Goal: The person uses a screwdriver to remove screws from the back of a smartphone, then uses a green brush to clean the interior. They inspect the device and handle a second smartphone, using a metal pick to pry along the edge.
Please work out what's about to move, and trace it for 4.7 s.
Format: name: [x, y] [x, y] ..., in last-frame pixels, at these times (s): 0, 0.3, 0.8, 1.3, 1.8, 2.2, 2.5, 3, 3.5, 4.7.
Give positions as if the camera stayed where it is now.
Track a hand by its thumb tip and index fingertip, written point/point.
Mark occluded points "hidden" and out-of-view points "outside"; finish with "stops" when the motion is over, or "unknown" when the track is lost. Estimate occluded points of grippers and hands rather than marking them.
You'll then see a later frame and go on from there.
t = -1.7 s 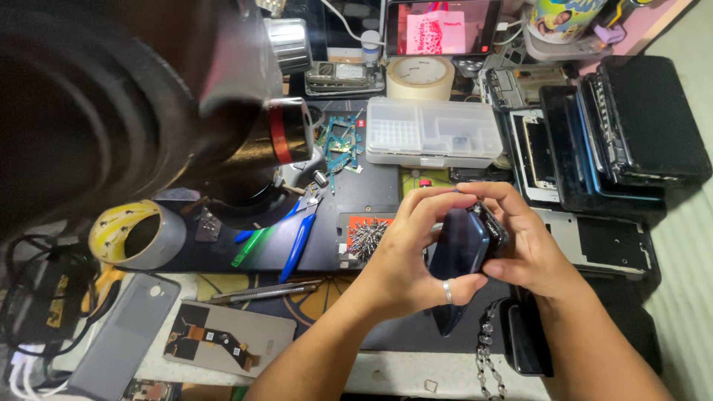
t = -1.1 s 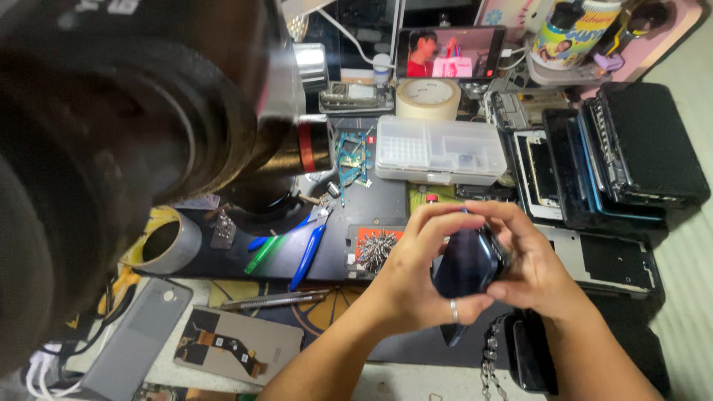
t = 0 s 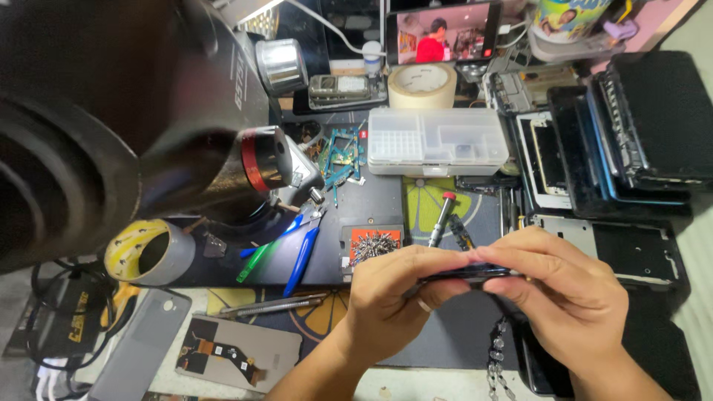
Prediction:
blue smartphone housing: [466, 274] [474, 282] [464, 279] [469, 282] [477, 273] [489, 272] [487, 282] [504, 244] [510, 233] [505, 236]
left hand: [468, 288]/[465, 254] [470, 291]/[461, 268] [468, 293]/[455, 251] [470, 288]/[466, 262] [478, 285]/[461, 245] [474, 282]/[469, 249] [479, 289]/[467, 268] [474, 271]/[462, 227] [431, 243]/[440, 223] [431, 241]/[433, 223]
right hand: [492, 281]/[492, 251] [485, 286]/[488, 260] [490, 280]/[496, 258] [482, 290]/[484, 270] [493, 276]/[497, 256] [499, 283]/[504, 250] [487, 287]/[489, 264] [557, 206]/[558, 201] [535, 240]/[543, 206] [574, 246]/[555, 222]

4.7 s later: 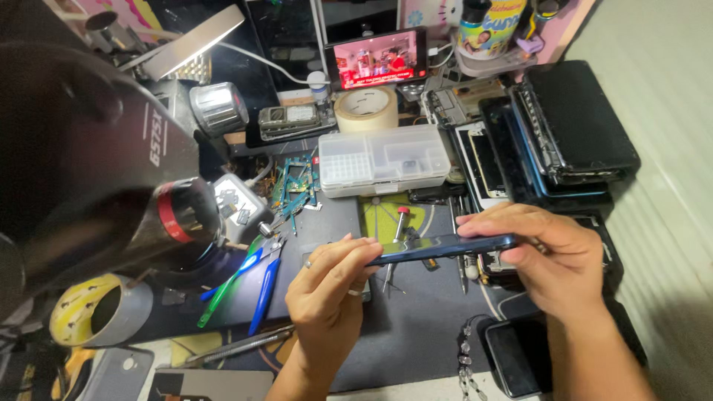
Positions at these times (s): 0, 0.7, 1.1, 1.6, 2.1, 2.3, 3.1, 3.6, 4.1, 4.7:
blue smartphone housing: [442, 248] [448, 241] [449, 226] [455, 234] [536, 128] [486, 152] [415, 136] [316, 142] [306, 147] [291, 152]
left hand: [376, 261]/[374, 245] [385, 261]/[376, 242] [395, 267]/[392, 254] [437, 302]/[444, 297] [440, 310]/[410, 307] [426, 288]/[398, 293] [429, 297]/[407, 299] [429, 303]/[405, 303] [435, 305]/[404, 310] [424, 300]/[408, 299]
right hand: [504, 250]/[488, 229] [497, 238]/[493, 214] [498, 207]/[493, 167] [521, 205]/[483, 156] [556, 170]/[579, 142] [517, 175]/[522, 139] [424, 165]/[434, 116] [327, 140]/[327, 120] [301, 127]/[304, 128] [295, 124]/[290, 125]

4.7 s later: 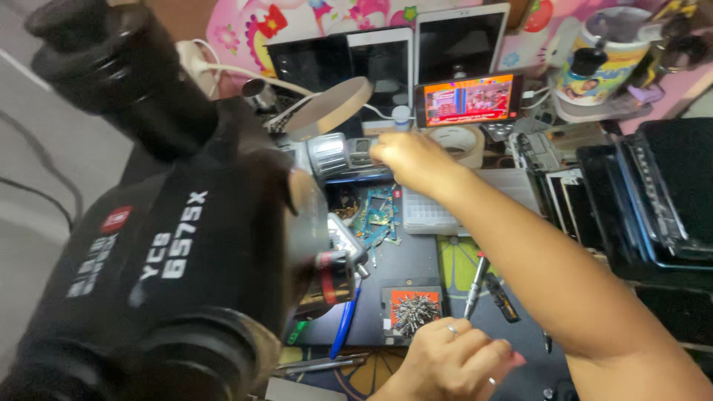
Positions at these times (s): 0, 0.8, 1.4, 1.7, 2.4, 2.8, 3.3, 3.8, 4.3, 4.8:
black smartphone with cracked screen: [682, 180] [682, 180] [677, 172] [676, 173] [642, 275] [451, 284] [433, 311] outside [474, 395] outside
phone in black flip case with pink pattern and beaded strap: outside outside outside outside outside outside outside [592, 396] outside outside
left hand: [514, 355]/[499, 353] [478, 306]/[473, 300] [486, 315]/[481, 307] [488, 317]/[483, 309] [485, 326]/[479, 295] [434, 275]/[421, 246] [434, 304]/[421, 279] outside/[456, 396] [473, 394]/[475, 379] outside
right hand: [382, 159]/[377, 159] outside [636, 216]/[678, 214] [659, 210]/[700, 198] [646, 325]/[677, 303] [452, 384]/[474, 370] outside/[598, 381] outside/[582, 352] outside/[668, 378] outside/[534, 397]

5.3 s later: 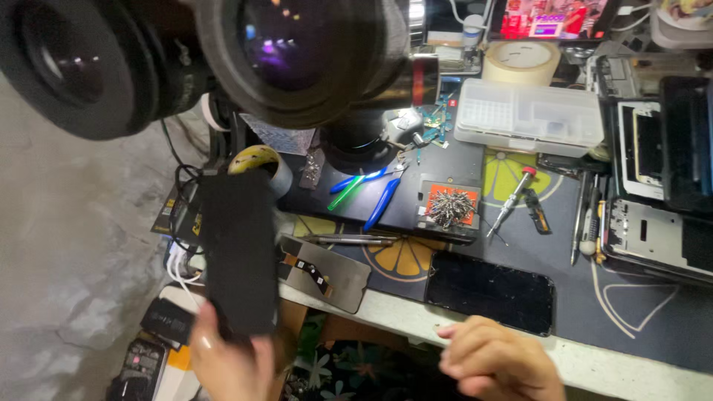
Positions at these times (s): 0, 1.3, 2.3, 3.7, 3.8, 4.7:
black smartphone with cracked screen: [490, 293] [490, 293] [510, 302] [581, 142] [594, 139] [640, 159]
phone in black flip case with pink pattern and beaded strap: [239, 254] [237, 181] [260, 161] stops
left hand: [214, 309]/[231, 294] [228, 198]/[240, 207] [271, 215]/[224, 199] [522, 168]/[535, 115] [516, 167]/[516, 110] [532, 184]/[541, 148]
right hand: [472, 384]/[468, 374] [505, 368]/[515, 301] [521, 345]/[522, 268] [634, 164]/[550, 174] [636, 160]/[551, 171] [644, 175]/[650, 141]

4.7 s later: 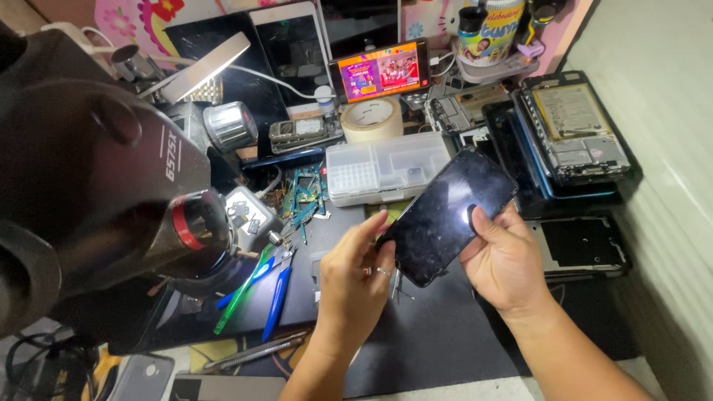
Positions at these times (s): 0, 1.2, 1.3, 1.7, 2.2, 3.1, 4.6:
black smartphone with cracked screen: [448, 216] [457, 223] [457, 223] [436, 244] [425, 244] [427, 236] [454, 218]
left hand: [392, 246]/[386, 214] [426, 281]/[419, 235] [428, 286]/[425, 239] [409, 262]/[402, 236] [406, 262]/[402, 236] [418, 264]/[414, 231] [436, 262]/[437, 216]
right hand: [479, 210]/[475, 180] [457, 235]/[459, 184] [457, 236]/[460, 182] [426, 274]/[452, 181] [412, 290]/[440, 187] [432, 268]/[443, 185] [448, 253]/[472, 165]

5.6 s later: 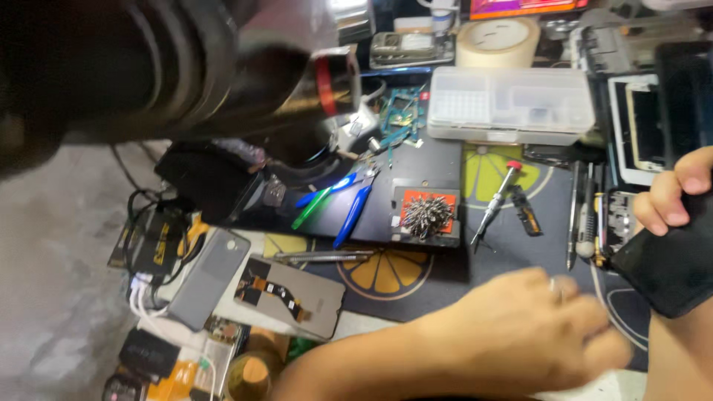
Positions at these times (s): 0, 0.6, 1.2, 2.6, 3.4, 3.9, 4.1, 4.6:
black smartphone with cracked screen: [674, 258] [630, 253] [646, 241] [646, 195] [672, 202] [677, 204] outside outside
slim metal pick tool: [320, 258] [320, 258] [336, 271] [498, 288] [544, 302] [506, 254] [523, 290] [519, 291]
left hand: [585, 346]/[585, 338] [297, 274]/[310, 246] [310, 264]/[314, 259] [582, 231]/[584, 221] [583, 238]/[593, 220] [589, 229]/[581, 222] [599, 240]/[596, 235] [611, 246]/[605, 243]
right hand: outside/[704, 201] [666, 180]/[645, 203] [701, 169]/[658, 138] [631, 182]/[681, 161] [596, 191]/outside [616, 192]/outside [698, 185]/outside outside

